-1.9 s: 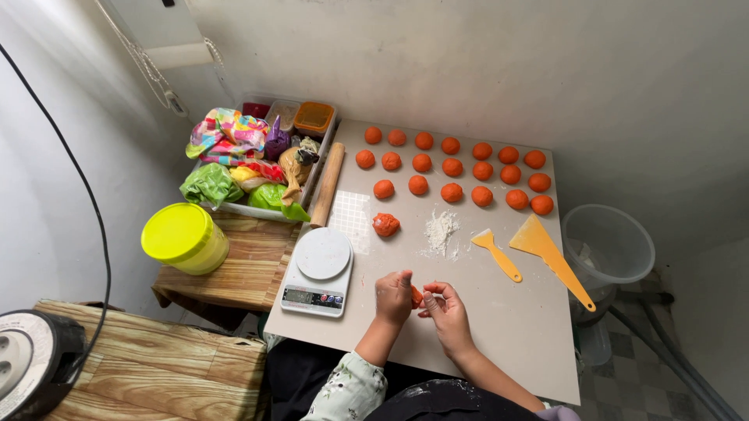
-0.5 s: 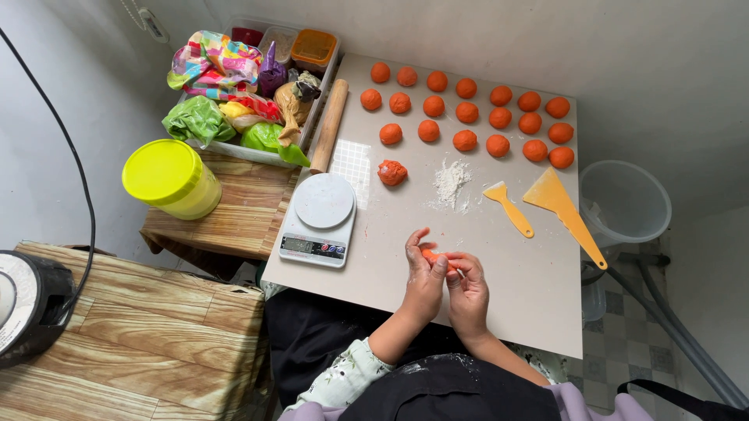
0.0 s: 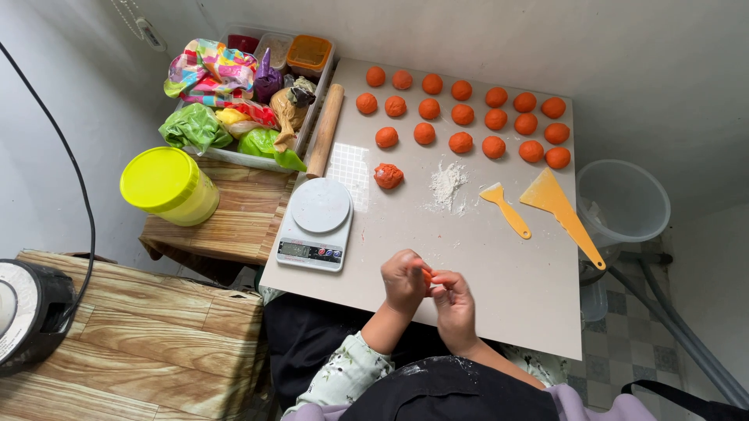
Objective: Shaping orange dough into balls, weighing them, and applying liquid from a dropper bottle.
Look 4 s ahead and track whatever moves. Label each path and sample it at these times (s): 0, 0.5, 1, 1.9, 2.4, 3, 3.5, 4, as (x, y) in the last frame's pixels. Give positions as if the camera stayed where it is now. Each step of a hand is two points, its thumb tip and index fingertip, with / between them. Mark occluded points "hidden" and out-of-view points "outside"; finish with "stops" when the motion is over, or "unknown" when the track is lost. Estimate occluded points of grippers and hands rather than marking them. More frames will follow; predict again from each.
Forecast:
orange dough ball: (427, 278) (429, 264) (440, 275) (421, 252) (424, 266) (405, 252) (419, 247) (440, 240)
left hand: (418, 264)/(427, 277) (406, 252)/(433, 263) (436, 263)/(433, 265) (427, 249)/(416, 235) (411, 252)/(422, 266) (368, 244)/(399, 251) (413, 237)/(414, 244) (438, 257)/(414, 232)
right hand: (439, 289)/(434, 281) (433, 275)/(442, 261) (442, 282)/(444, 272) (429, 268)/(433, 257) (422, 272)/(435, 269) (440, 229)/(458, 205) (448, 254)/(447, 218) (438, 228)/(430, 248)

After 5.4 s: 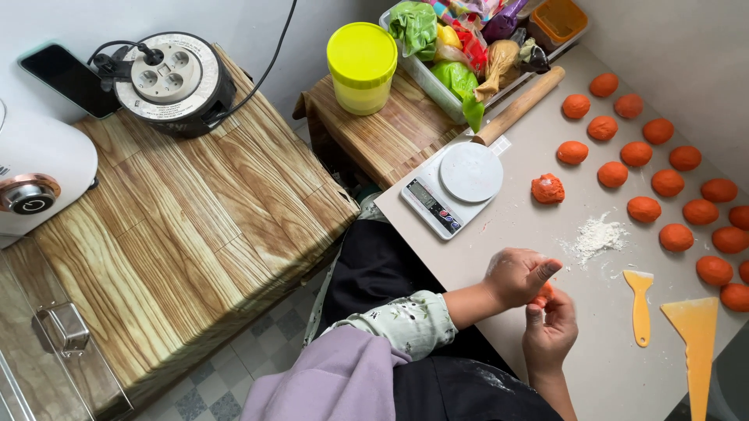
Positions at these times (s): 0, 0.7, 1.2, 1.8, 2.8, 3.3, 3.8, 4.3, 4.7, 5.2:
orange dough ball: (542, 294) (557, 283) (596, 346) hidden (551, 311) hidden hidden hidden (566, 317) (568, 319)
left hand: (559, 265)/(534, 286) (563, 259)/(534, 276) (560, 338)/(568, 301) (542, 264)/(546, 234) (540, 266)/(544, 232) (521, 248)/(540, 218) (537, 249)/(545, 220) (534, 247)/(543, 221) (532, 245)/(543, 222) (537, 246)/(546, 226)
right hand: (534, 305)/(541, 293) (543, 286)/(574, 290) (648, 341)/(605, 345) (562, 258)/(609, 245) (538, 304)/(552, 309) (533, 257)/(542, 265) (563, 251)/(578, 258) (571, 270)/(584, 287) (558, 302)/(565, 323) (564, 305)/(568, 316)

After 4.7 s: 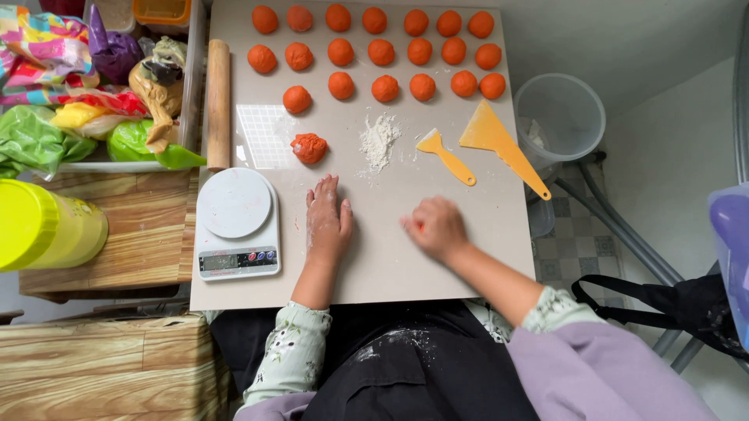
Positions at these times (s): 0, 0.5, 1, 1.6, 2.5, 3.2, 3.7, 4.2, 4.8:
orange dough ball: (418, 226) (420, 226) (422, 227) (418, 235) (413, 248) (397, 188) hidden hidden (425, 213)
left hand: (346, 203)/(336, 177) (348, 202)/(340, 179) (347, 205)/(334, 180) (335, 199)/(331, 178) stops
right hand: (402, 222)/(422, 230) (409, 218)/(420, 221) (408, 221)/(423, 223) (385, 195)/(407, 195) (393, 246)/(410, 247) (380, 186)/(401, 192) (366, 197)/(385, 199) (376, 227)/(390, 228) (397, 222)/(415, 207)

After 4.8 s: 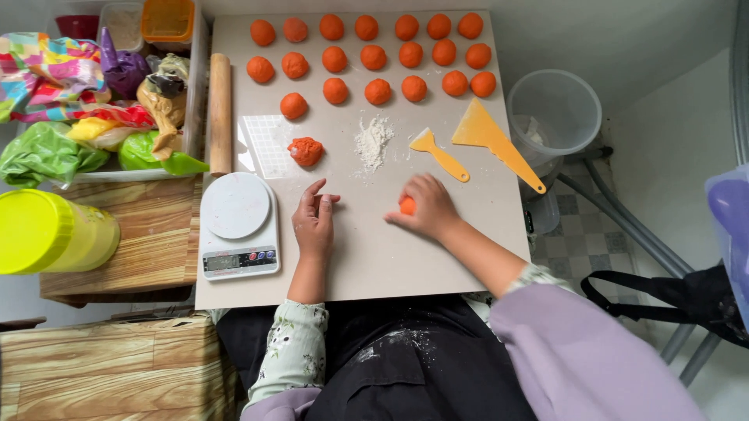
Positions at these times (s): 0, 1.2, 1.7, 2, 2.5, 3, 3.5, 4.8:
orange dough ball: (408, 206) (387, 219) (381, 214) (393, 222) (393, 222) (379, 212) (258, 100) (252, 108)
left hand: (323, 197)/(323, 181) (326, 199)/(325, 184) (330, 199)/(326, 183) (340, 200)/(335, 185) (356, 207)/(348, 189) (388, 226)/(377, 199) (267, 107)/(247, 88) (323, 212)/(307, 193)
right hand: (387, 217)/(405, 203) (378, 235)/(383, 186) (370, 240)/(377, 181) (397, 248)/(402, 198) (401, 262)/(411, 191) (425, 236)/(436, 192) (421, 226)/(439, 186) (443, 174)/(453, 159)

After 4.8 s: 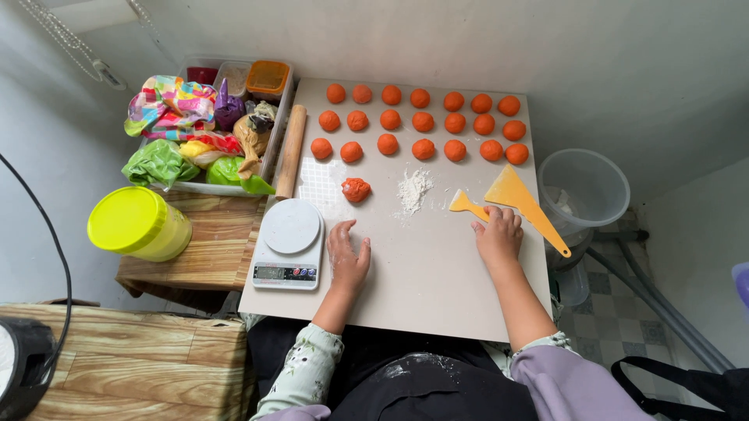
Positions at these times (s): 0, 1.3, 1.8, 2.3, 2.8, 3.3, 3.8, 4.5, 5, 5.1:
rough orange dough lump: (356, 189) (407, 251) (407, 256) (397, 263) (405, 265) (402, 265) (383, 230) (415, 245) (407, 248) (406, 248)
small yellow scraper: (470, 207) (420, 218) (416, 253) (431, 253) (447, 253) (446, 246) (465, 252) (460, 244) (410, 245) (416, 244)
orange dough chunk: hidden hidden hidden hidden (441, 253) (435, 248) (468, 227) stops
left hand: (366, 240)/(355, 221) (410, 261)/(362, 234) (416, 266)/(407, 261) (405, 267)/(387, 247) (398, 273)/(401, 250) (413, 273)/(401, 249) (368, 230)/(374, 216) (417, 253)/(415, 236) (408, 257)/(401, 240) (406, 260)/(397, 237)
right hand: (476, 224)/(486, 212) (432, 216)/(433, 220) (429, 246)/(437, 250) (411, 261)/(416, 265) (458, 250)/(471, 257) (459, 237)/(468, 241) (477, 257)/(470, 254) (473, 245)/(471, 244) (425, 238)/(427, 245) (410, 241)/(413, 250)

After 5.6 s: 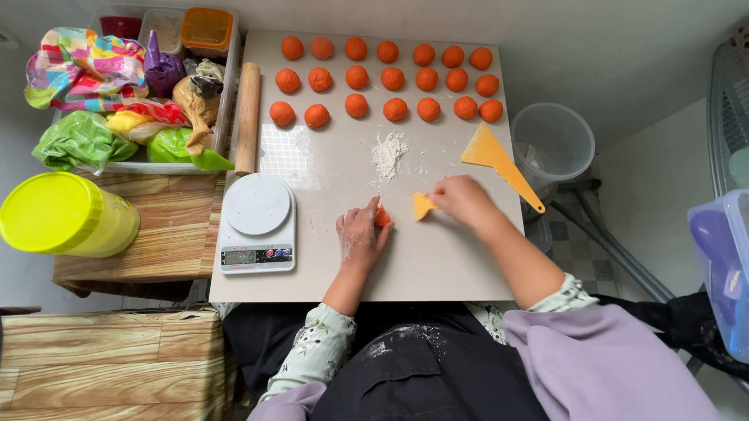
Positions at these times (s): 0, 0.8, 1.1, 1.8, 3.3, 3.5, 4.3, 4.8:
rough orange dough lump: (382, 218) (372, 213) (371, 213) (375, 208) (370, 208) stops
small yellow scraper: (426, 205) (457, 206) (427, 225) (426, 212) (475, 161) (471, 165) (474, 170) (474, 170)
left hand: (390, 225)/(376, 197) (371, 222)/(365, 207) (372, 217)/(369, 218) (368, 214)/(368, 203) (354, 141)/(367, 137) (358, 120)/(387, 147) (369, 99)/(365, 111) (340, 198)/(345, 189)
right hand: (435, 199)/(438, 201) (475, 203)/(469, 210) (438, 225)/(436, 229) (437, 216)/(435, 211) (483, 171)/(484, 164) (465, 181)/(472, 167) (386, 114)/(390, 97) (360, 212)/(368, 204)

